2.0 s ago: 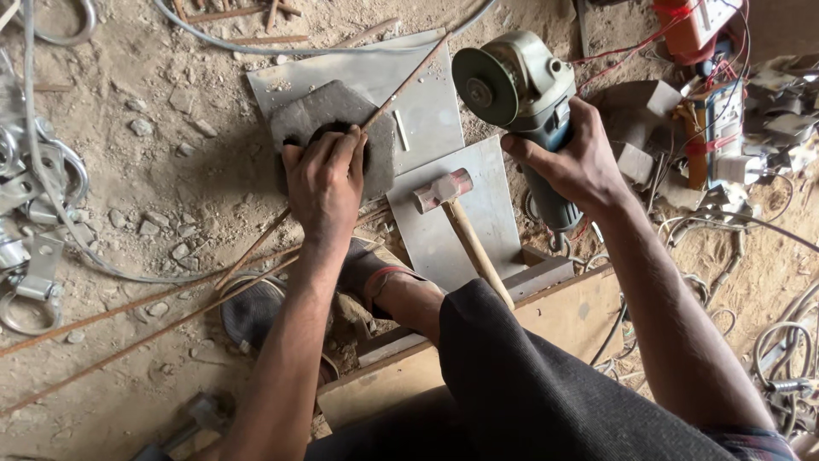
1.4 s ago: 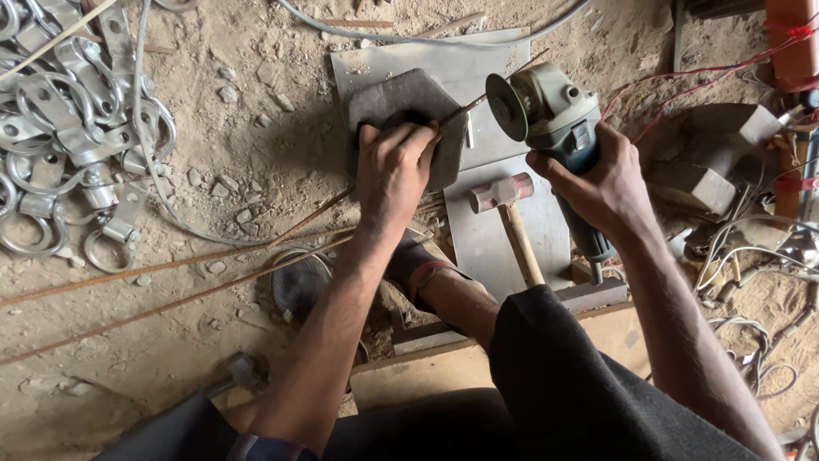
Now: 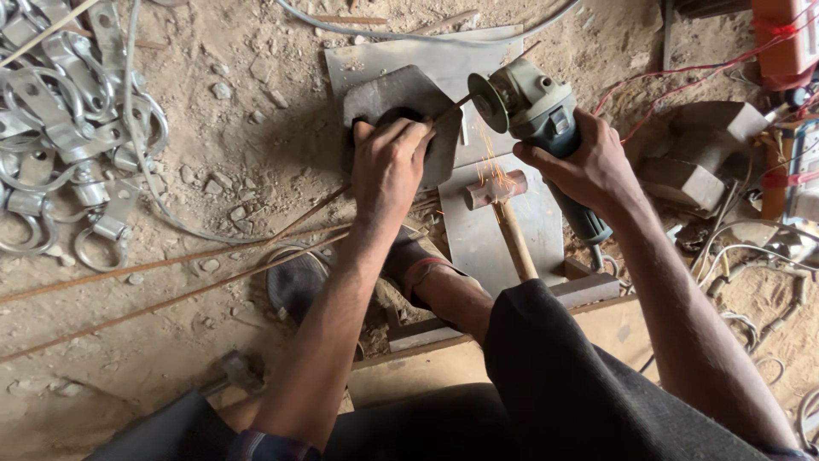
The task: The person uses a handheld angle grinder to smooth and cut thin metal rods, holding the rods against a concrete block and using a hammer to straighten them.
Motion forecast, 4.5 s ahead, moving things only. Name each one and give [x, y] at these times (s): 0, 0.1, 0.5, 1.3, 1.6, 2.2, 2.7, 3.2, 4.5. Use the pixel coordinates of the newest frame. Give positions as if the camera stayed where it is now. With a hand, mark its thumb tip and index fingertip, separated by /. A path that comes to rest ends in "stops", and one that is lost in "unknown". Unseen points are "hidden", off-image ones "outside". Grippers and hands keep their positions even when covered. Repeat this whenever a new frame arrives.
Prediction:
angle grinder: [548, 138] [548, 137] [549, 134] [550, 133] [550, 131] [550, 130] [552, 123] [622, 128] [548, 141]
long thin rusty rod: [397, 146] [395, 144] [397, 143] [396, 143] [396, 143] [396, 141] [401, 133] [402, 125] [401, 125]
left hand: [427, 133]/[427, 121] [426, 131]/[427, 122] [427, 131]/[426, 121] [426, 130]/[424, 120] [427, 129]/[425, 120] [426, 129]/[424, 123] [427, 121]/[427, 113] [428, 113]/[426, 107] [431, 104]/[423, 105]
right hand: [521, 155]/[550, 141] [520, 153]/[553, 140] [521, 153]/[552, 139] [521, 151]/[553, 134] [521, 150]/[554, 134] [520, 149]/[551, 131] [523, 142]/[549, 128] [676, 99]/[619, 116] [527, 165]/[560, 134]

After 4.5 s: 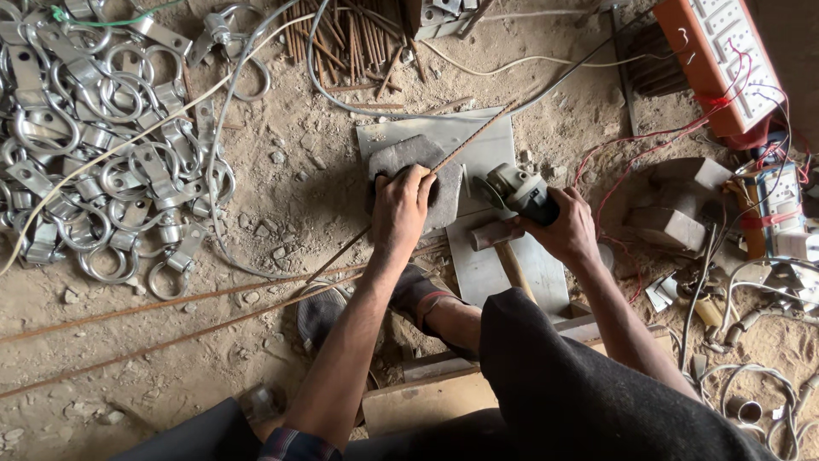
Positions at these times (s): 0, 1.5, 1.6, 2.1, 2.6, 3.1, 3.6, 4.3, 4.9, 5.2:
angle grinder: [535, 202] [523, 190] [528, 191] [545, 201] [525, 202] [529, 203] [531, 201] [521, 224] stops
hammer with wooden handle: [505, 255] [505, 255] [505, 255] [505, 255] [505, 255] [505, 255] [505, 255] [511, 253] [499, 250] [471, 222]
long thin rusty rod: [409, 192] [408, 193] [408, 195] [408, 194] [402, 191] [407, 190] [412, 189] [408, 197] [387, 211] [369, 234]
left hand: [433, 175]/[426, 176] [430, 175]/[424, 176] [431, 175]/[425, 176] [431, 175]/[425, 177] [430, 173]/[423, 176] [429, 176]/[426, 168] [433, 178]/[429, 175] [427, 186]/[421, 181] [387, 219]/[369, 224] [361, 240]/[353, 239]
right hand: [519, 223]/[545, 196] [510, 213]/[536, 182] [514, 211]/[539, 185] [530, 210]/[552, 201] [519, 202]/[540, 203] [522, 203]/[538, 193] [523, 199]/[542, 189] [505, 281]/[534, 261] [476, 263]/[499, 236] [476, 253]/[497, 221]

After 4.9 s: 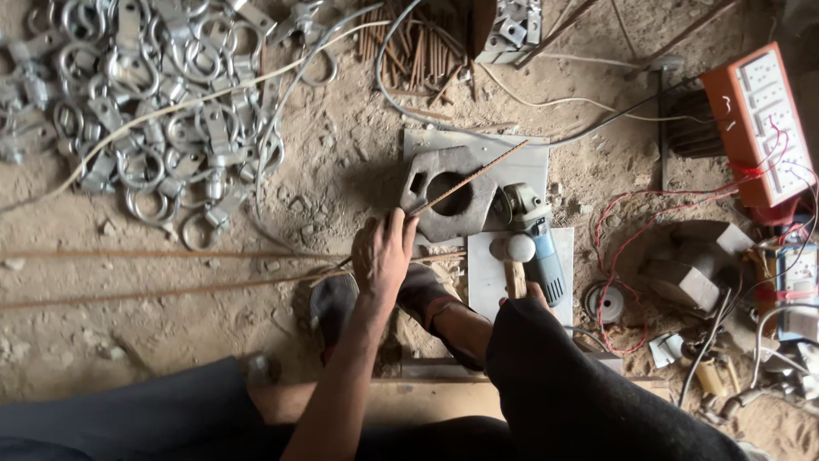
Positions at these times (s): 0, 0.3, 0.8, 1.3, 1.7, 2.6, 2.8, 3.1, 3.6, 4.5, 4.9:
hammer with wooden handle: [514, 266] [496, 230] [451, 212] [504, 225] [500, 232] [511, 196] [511, 206] [495, 240] [523, 283] [516, 285] [516, 285]
long thin rusty rod: [416, 213] [395, 232] [392, 233] [406, 242] [415, 239] [403, 246] [404, 245] [411, 242] [429, 228] [441, 218] [448, 229]
left hand: [415, 219]/[397, 221] [386, 235]/[378, 234] [385, 238]/[375, 241] [402, 247]/[393, 245] [411, 249]/[398, 248] [408, 248]/[396, 252] [408, 247]/[389, 250] [407, 247]/[400, 239] [429, 229]/[420, 225] [435, 224]/[427, 219] [440, 240]/[421, 226]
right hand: [489, 282]/[515, 261] [492, 268]/[517, 243] [456, 240]/[474, 224] [495, 248]/[512, 230] [492, 258]/[507, 246] [507, 227]/[520, 218] [501, 232]/[529, 212] [487, 271]/[509, 257] [522, 326]/[529, 307] [554, 225]/[544, 207] [566, 156]/[546, 158]

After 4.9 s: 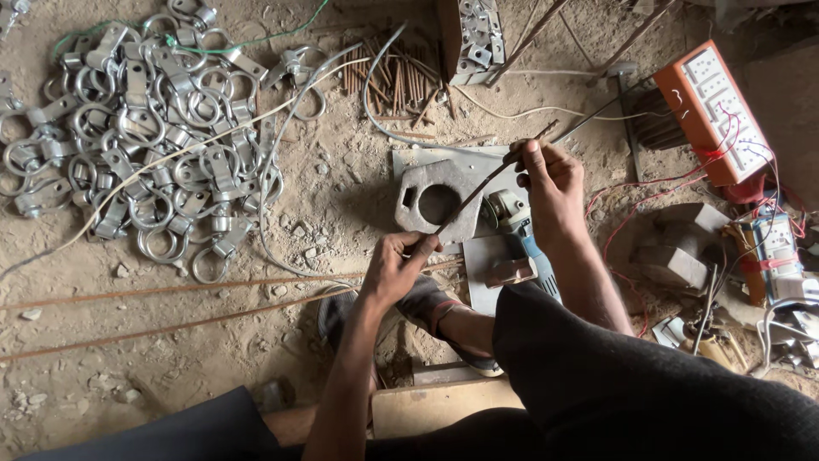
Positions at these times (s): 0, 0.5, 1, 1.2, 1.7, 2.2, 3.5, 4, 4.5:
long thin rusty rod: [438, 232] [430, 234] [436, 226] [439, 225] [435, 232] [425, 225] [408, 225] stops
short rusty rod piece: hidden hidden hidden hidden hidden [545, 193] [531, 248] [527, 125] [451, 129]
short rusty rod piece: hidden hidden hidden hidden hidden hidden [404, 58] [444, 122] [418, 129]
left hand: [432, 244]/[413, 237] [419, 245]/[425, 265] [425, 237]/[425, 255] [428, 234]/[425, 244] [430, 234]/[427, 260] [435, 207]/[433, 203] [399, 55]/[399, 59] [446, 122]/[448, 100] [415, 126]/[416, 97]
right hand: [528, 146]/[512, 151] [521, 155]/[512, 138] [518, 148]/[514, 150] [522, 145]/[518, 152] [519, 150]/[515, 141] [548, 186]/[545, 180] [530, 258]/[528, 244] [541, 124]/[543, 97] [461, 146]/[467, 128]

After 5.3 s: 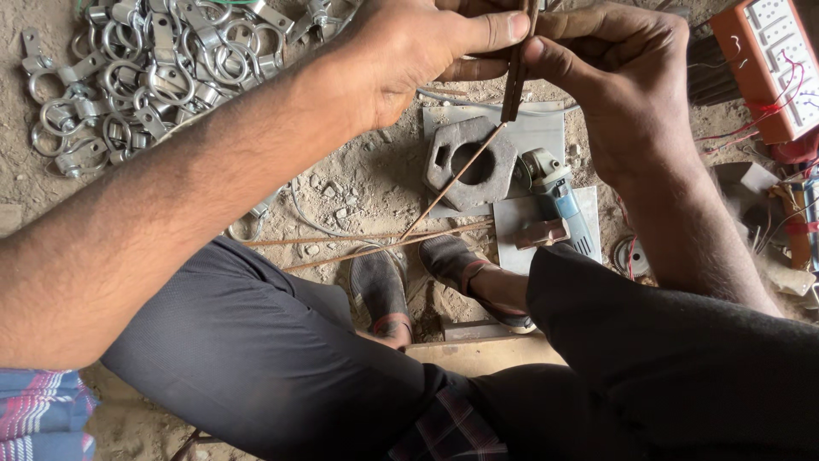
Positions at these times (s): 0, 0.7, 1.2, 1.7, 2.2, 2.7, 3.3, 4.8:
short rusty rod piece: [522, 58] [528, 48] [532, 50] [527, 52] [524, 60] [522, 61] [520, 65] [488, 103]
short rusty rod piece: [514, 56] [520, 49] [522, 50] [518, 53] [515, 60] [513, 61] [512, 65] [482, 102]
left hand: [519, 30]/[521, 20] [521, 23]/[524, 9] [523, 21]/[525, 5] [522, 24]/[522, 10] [522, 31]/[521, 25] [522, 31]/[524, 26] [522, 33]/[522, 32] [491, 86]/[486, 89]
right hand: [532, 53]/[534, 30] [539, 46]/[539, 27] [542, 44]/[544, 33] [539, 48]/[540, 44] [536, 55]/[539, 41] [530, 57]/[535, 41] [530, 62]/[537, 47] [499, 100]/[492, 96]

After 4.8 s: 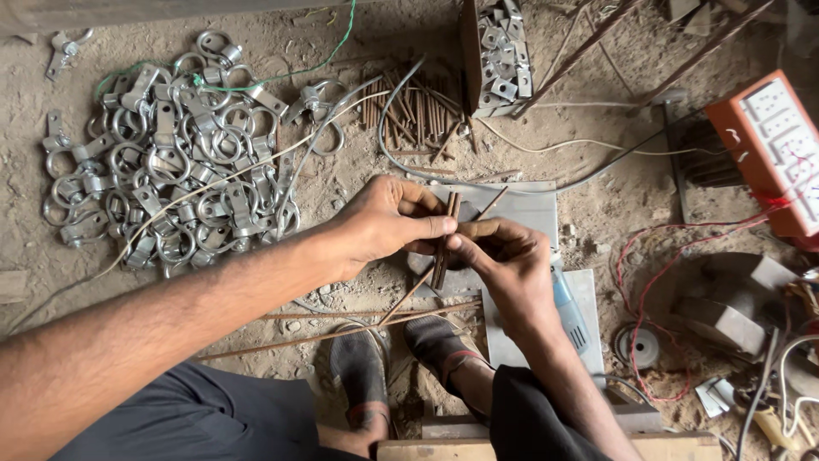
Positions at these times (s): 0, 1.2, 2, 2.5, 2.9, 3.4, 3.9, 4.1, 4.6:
long thin rusty rod: [442, 257] [442, 257] [442, 257] [442, 257] [442, 257] [449, 263] [440, 289] [440, 295] [438, 297]
short rusty rod piece: [448, 241] [423, 94] hidden hidden hidden hidden hidden hidden hidden
short rusty rod piece: [442, 239] [418, 94] [447, 179] [458, 239] [441, 249] [430, 241] [443, 235] stops
left hand: [450, 226]/[447, 224] [425, 92]/[412, 86] [450, 165]/[453, 164] [461, 240]/[460, 228] [441, 260]/[443, 251] [434, 236]/[431, 227] [444, 232]/[438, 225] [454, 228]/[447, 220] [455, 227]/[449, 223]
right hand: [457, 241]/[454, 231] [486, 261]/[481, 255] [495, 282]/[490, 272] [480, 314]/[475, 301] [482, 309]/[482, 286] [445, 278]/[450, 254] [435, 287]/[442, 276] [432, 289]/[441, 279] [435, 294]/[448, 272]

